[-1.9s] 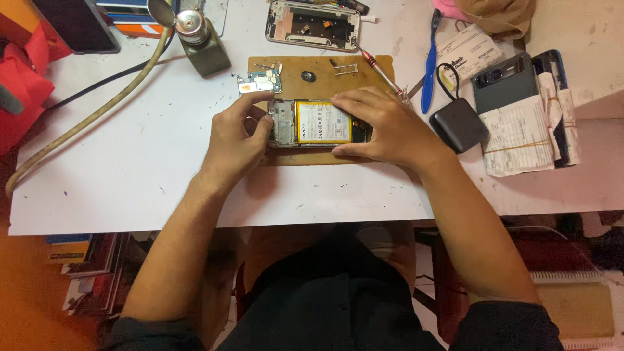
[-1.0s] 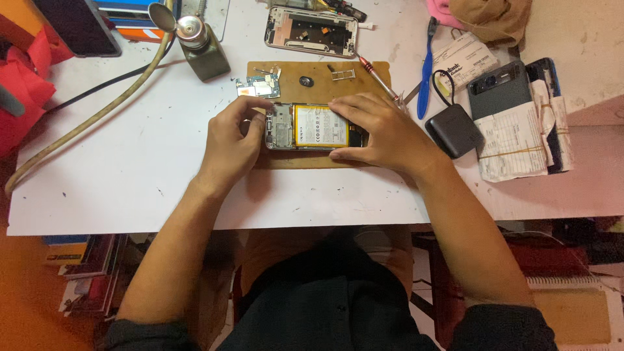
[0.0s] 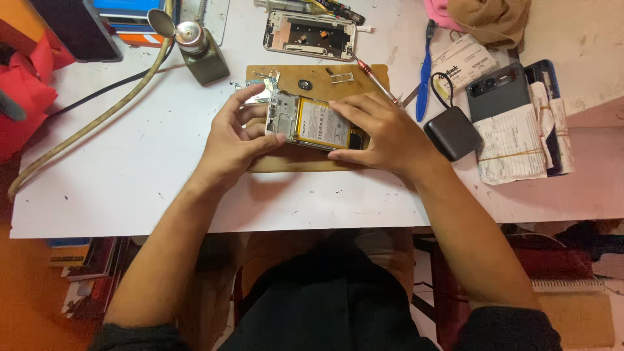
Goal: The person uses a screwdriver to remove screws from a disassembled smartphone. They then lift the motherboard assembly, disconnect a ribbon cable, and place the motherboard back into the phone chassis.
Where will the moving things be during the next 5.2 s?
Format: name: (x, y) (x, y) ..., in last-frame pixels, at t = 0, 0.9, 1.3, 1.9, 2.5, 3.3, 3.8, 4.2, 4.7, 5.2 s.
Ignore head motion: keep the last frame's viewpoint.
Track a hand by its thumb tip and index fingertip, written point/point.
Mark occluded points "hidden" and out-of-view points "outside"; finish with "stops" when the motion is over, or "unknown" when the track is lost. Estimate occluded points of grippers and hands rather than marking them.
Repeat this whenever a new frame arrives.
open phone chassis with yellow-edged battery: (315, 123) (306, 119) (306, 121) (311, 131) (313, 132) (312, 130) (309, 132) stops
left hand: (284, 141)/(262, 92) (313, 128)/(305, 97) (313, 121)/(308, 99) (320, 125)/(316, 103) (319, 129)/(317, 102) (318, 129)/(318, 100) (313, 115)/(314, 99) (313, 115)/(315, 105) stops
right hand: (330, 161)/(330, 111) (327, 149)/(322, 123) (329, 137)/(320, 119) (324, 138)/(319, 101) (330, 135)/(315, 115) (325, 135)/(312, 115) (323, 136)/(316, 112) stops

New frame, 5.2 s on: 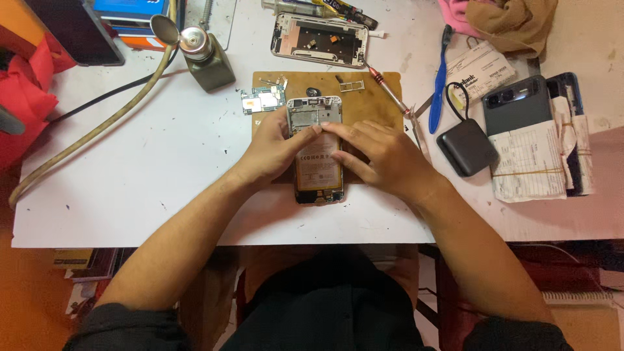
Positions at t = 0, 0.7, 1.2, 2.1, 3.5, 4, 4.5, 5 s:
open phone chassis with yellow-edged battery: (317, 150) (317, 150) (316, 151) (319, 149) (324, 148) (325, 146) (328, 121) (346, 117)
left hand: (324, 129)/(322, 120) (321, 131)/(321, 121) (322, 132)/(322, 121) (318, 143)/(324, 119) (317, 143)/(329, 117) (321, 123)/(333, 112) (319, 134)/(325, 103) (318, 142)/(310, 80)
right hand: (334, 157)/(322, 128) (334, 158)/(323, 128) (334, 158)/(325, 126) (335, 155)/(332, 130) (341, 152)/(327, 129) (341, 149)/(329, 127) (332, 172)/(343, 87) (360, 161)/(357, 88)

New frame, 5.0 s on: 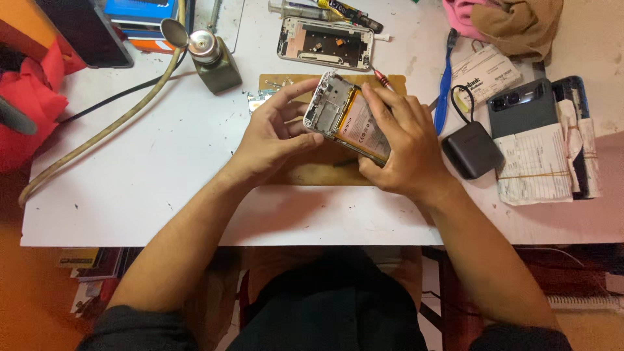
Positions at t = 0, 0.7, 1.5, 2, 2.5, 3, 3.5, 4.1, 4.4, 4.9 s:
open phone chassis with yellow-edged battery: (352, 119) (351, 122) (351, 124) (345, 151) (337, 148) stops
blue phone motherboard: (258, 101) (258, 101) (258, 101) (274, 104) (264, 111) (262, 111) (263, 97) (258, 94) (253, 98) (267, 111)
left hand: (325, 144)/(317, 82) (324, 151)/(316, 80) (310, 136)/(314, 82) (277, 132)/(289, 114) (269, 122)/(266, 88) (267, 114)/(270, 97) (267, 99)/(251, 84) (268, 102)/(255, 87) (265, 97)/(253, 91) (286, 111)/(289, 104)
right hand: (366, 163)/(364, 90) (367, 164)/(360, 99) (366, 166)/(355, 101) (360, 186)/(337, 136) (345, 188)/(334, 135) (351, 185)/(344, 128) (359, 157)/(355, 125) (368, 142)/(360, 125) (369, 132)/(384, 146) (359, 58)/(350, 55)

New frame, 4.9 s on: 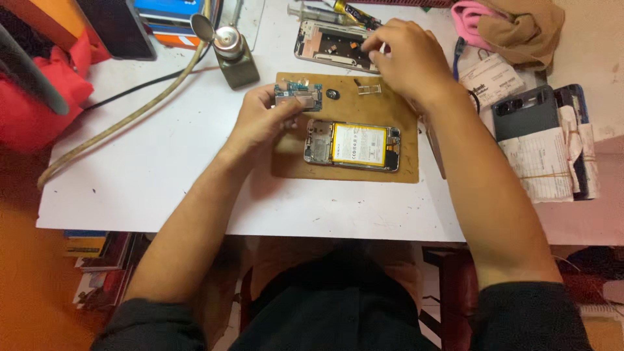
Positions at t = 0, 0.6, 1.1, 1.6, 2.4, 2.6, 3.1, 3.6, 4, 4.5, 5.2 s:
blue phone motherboard: (298, 97) (301, 97) (311, 104) (311, 108) (315, 108) (315, 111) (311, 110) (311, 108) (313, 108) (317, 106) (317, 114)
small camera module with ribbon connector: (354, 45) (353, 48) (352, 79) (342, 90) (333, 100) (333, 102) (328, 107) (325, 104) (325, 103) (331, 101) (327, 106)
left hand: (305, 105)/(308, 99) (305, 107)/(308, 105) (327, 112)/(322, 112) (322, 110)/(315, 111) (323, 114)/(321, 114) (323, 114)/(322, 113) (324, 109)/(322, 115) (327, 112)/(322, 114) (328, 115)/(322, 115) (327, 116)/(325, 112) (330, 119)/(325, 119)
right hand: (376, 59)/(367, 56) (355, 52)/(357, 53) (356, 83)/(348, 77) (348, 93)/(342, 85) (338, 106)/(339, 74) (338, 108)/(343, 74) (332, 116)/(333, 86) (332, 109)/(335, 85) (330, 110)/(336, 88) (334, 106)/(342, 83) (331, 115)/(339, 88)

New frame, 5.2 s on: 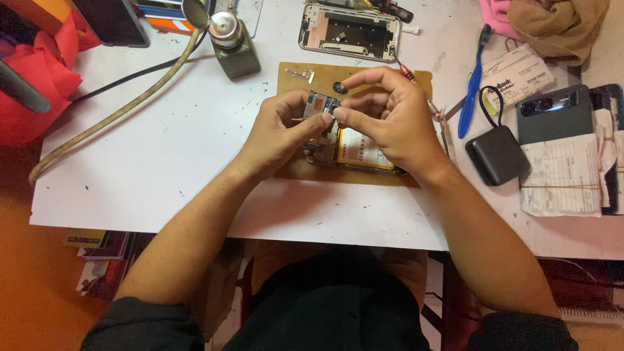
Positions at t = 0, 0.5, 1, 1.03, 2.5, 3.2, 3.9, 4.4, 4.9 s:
blue phone motherboard: (321, 116) (326, 121) (321, 103) (321, 103) (318, 108) (322, 115) (324, 117) (315, 116) (319, 121)
small camera module with ribbon connector: (332, 105) (339, 108) (340, 94) (339, 95) (345, 97) (338, 104) (339, 105) (328, 106) (331, 107)
left hand: (336, 121)/(330, 119) (334, 124)/(333, 123) (325, 117)/(332, 101) (325, 117)/(332, 100) (322, 109)/(329, 110) (332, 119)/(325, 128) (328, 120)/(331, 125) (324, 114)/(308, 130) (325, 117)/(321, 120)
right hand: (337, 116)/(346, 85) (342, 122)/(348, 96) (343, 106)/(341, 87) (343, 106)/(341, 89) (348, 104)/(361, 74) (339, 113)/(351, 85) (339, 115)/(349, 93) (328, 121)/(338, 100) (334, 119)/(352, 98)

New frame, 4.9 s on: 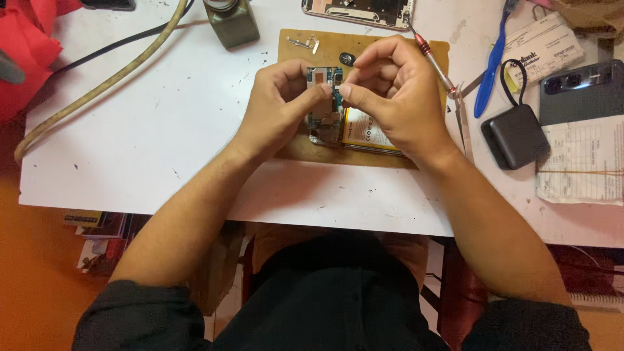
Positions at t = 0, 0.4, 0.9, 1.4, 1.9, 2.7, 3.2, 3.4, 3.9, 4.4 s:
left hand: (330, 91)/(325, 94) (333, 94)/(327, 96) (332, 98)/(326, 100) (338, 94)/(331, 92) (333, 90)/(326, 105) (334, 93)/(321, 102) (332, 100)/(321, 103) (334, 100)/(322, 102) (335, 90)/(321, 96) (340, 94)/(331, 79)
right hand: (340, 94)/(362, 69) (339, 93)/(362, 72) (341, 99)/(375, 82) (340, 96)/(359, 72) (344, 93)/(363, 69) (337, 92)/(358, 81) (339, 98)/(362, 81) (339, 96)/(371, 83) (344, 90)/(368, 81) (347, 81)/(348, 83)

